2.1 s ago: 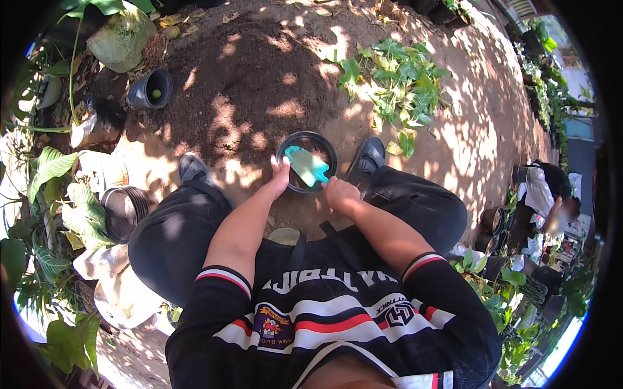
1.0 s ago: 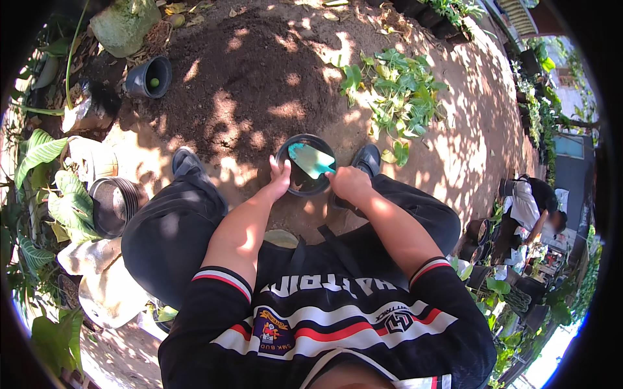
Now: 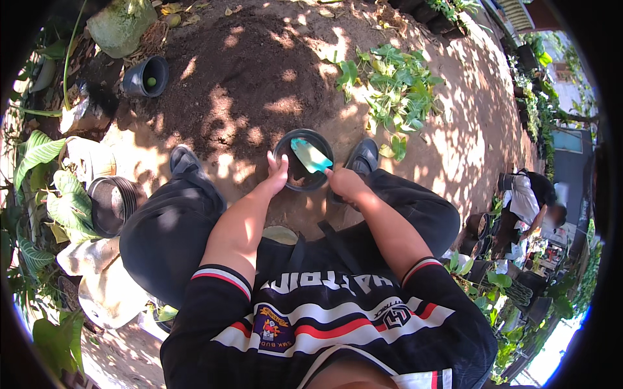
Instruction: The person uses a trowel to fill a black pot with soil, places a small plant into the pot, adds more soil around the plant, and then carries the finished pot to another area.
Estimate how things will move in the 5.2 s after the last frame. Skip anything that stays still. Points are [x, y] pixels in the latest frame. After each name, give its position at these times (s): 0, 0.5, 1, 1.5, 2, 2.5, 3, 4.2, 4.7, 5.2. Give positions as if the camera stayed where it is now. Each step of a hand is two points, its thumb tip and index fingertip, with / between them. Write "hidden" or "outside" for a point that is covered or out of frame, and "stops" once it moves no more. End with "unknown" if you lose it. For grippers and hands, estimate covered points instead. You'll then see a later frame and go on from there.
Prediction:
left hand: [286, 154]/[267, 152] [288, 154]/[268, 152] [280, 151]/[267, 151] [279, 177]/[268, 161] [284, 179]/[272, 167] [284, 176]/[278, 169] [279, 165]/[274, 154] [279, 164]/[275, 154] [282, 177]/[273, 163] [279, 179]/[270, 162]
right hand: [327, 170]/[337, 189] [318, 179]/[327, 188] [315, 182]/[323, 191] [316, 185]/[322, 196] [324, 183]/[329, 194] [332, 175]/[341, 191] [325, 177]/[335, 185] [338, 163]/[348, 165] [335, 172]/[345, 179] [334, 172]/[341, 189]

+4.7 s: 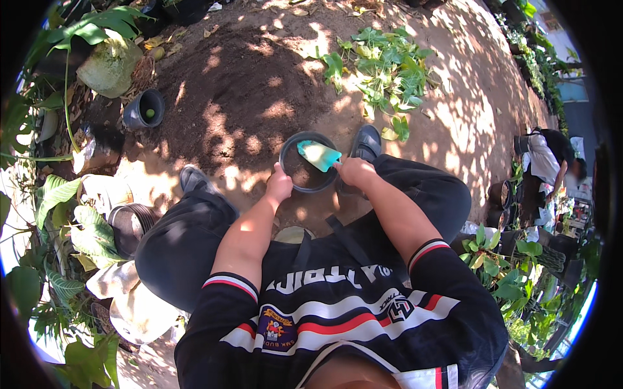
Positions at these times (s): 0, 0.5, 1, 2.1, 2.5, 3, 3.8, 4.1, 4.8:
right hand: [336, 163]/[349, 169] [334, 163]/[346, 178] [324, 175]/[334, 182] [341, 165]/[353, 162] [343, 164]/[357, 170] [344, 166]/[356, 179] [339, 166]/[353, 171] [341, 167]/[354, 174] [330, 169]/[345, 178]

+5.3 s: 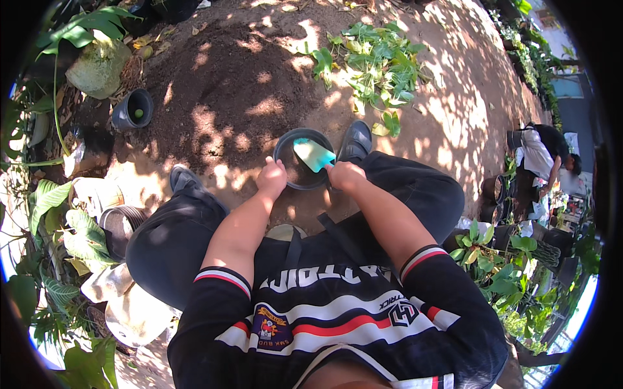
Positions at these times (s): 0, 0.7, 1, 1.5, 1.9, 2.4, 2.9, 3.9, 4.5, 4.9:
left hand: [281, 160]/[272, 163] [289, 177]/[277, 166] [285, 175]/[272, 164] [280, 170]/[268, 156] [283, 173]/[270, 155] [283, 173]/[271, 156] [287, 173]/[271, 156] [280, 170]/[269, 156] [291, 180]/[275, 169] [286, 172]/[276, 168]
right hand: [328, 167]/[339, 174] [332, 165]/[346, 169] [323, 173]/[337, 180] [334, 163]/[346, 170] [329, 166]/[343, 176] [321, 167]/[336, 174] [328, 155]/[340, 155] [328, 167]/[340, 176] [335, 167]/[345, 173] [332, 168]/[340, 181]

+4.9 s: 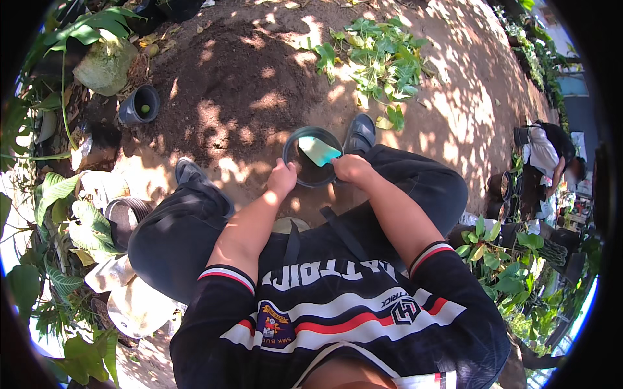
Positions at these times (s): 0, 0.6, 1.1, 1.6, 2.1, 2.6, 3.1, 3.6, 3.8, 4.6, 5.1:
teal garden trowel: [320, 152] [318, 141] [314, 141] [313, 145] [309, 148] [314, 145] [319, 147] [312, 148] [307, 150] [316, 145] [317, 144]
left hand: [290, 165]/[280, 161] [288, 168]/[270, 155] [286, 171]/[271, 159] [287, 166]/[267, 154] [287, 166]/[269, 155] [287, 167]/[268, 156] [288, 167]/[270, 156] [293, 165]/[270, 156] [293, 165]/[271, 156] [288, 175]/[266, 156] [293, 175]/[272, 169]
right hand: [334, 159]/[343, 173] [334, 148]/[350, 154] [330, 145]/[343, 148] [326, 148]/[342, 150] [323, 151]/[338, 155] [329, 152]/[342, 155] [332, 156]/[350, 167] [326, 154]/[342, 169] [319, 159]/[331, 171] [331, 152]/[342, 157] [331, 149]/[345, 153]

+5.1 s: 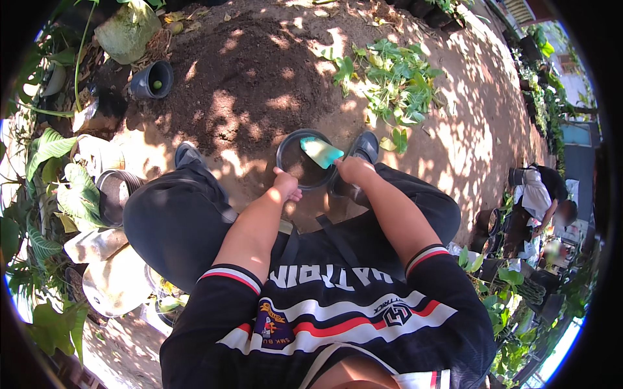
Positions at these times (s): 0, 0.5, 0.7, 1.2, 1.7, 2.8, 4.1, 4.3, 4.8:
teal garden trowel: [322, 153] [319, 158] [313, 151] [316, 146] [320, 151] [300, 166] [309, 157] [309, 154] [311, 159]
right hand: [335, 160]/[347, 166] [335, 159]/[349, 170] [332, 155]/[345, 160] [335, 148]/[349, 150] [339, 158]/[353, 165] [317, 171]/[332, 177] [324, 161]/[338, 168] [328, 160]/[340, 165] [328, 167]/[342, 182]

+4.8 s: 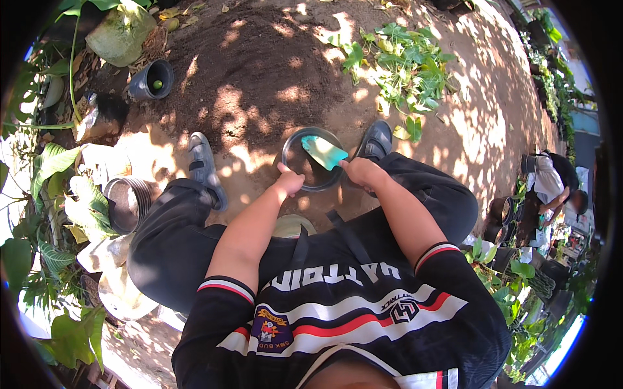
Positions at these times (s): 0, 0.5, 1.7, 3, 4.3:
left hand: [303, 177]/[276, 164] [291, 168]/[275, 159] [290, 162]/[277, 151] [305, 175]/[279, 157] [307, 163]/[287, 156]
right hand: [343, 161]/[357, 176] [346, 158]/[363, 182] [345, 162]/[357, 180] [349, 160]/[366, 182] [331, 180]/[343, 196]

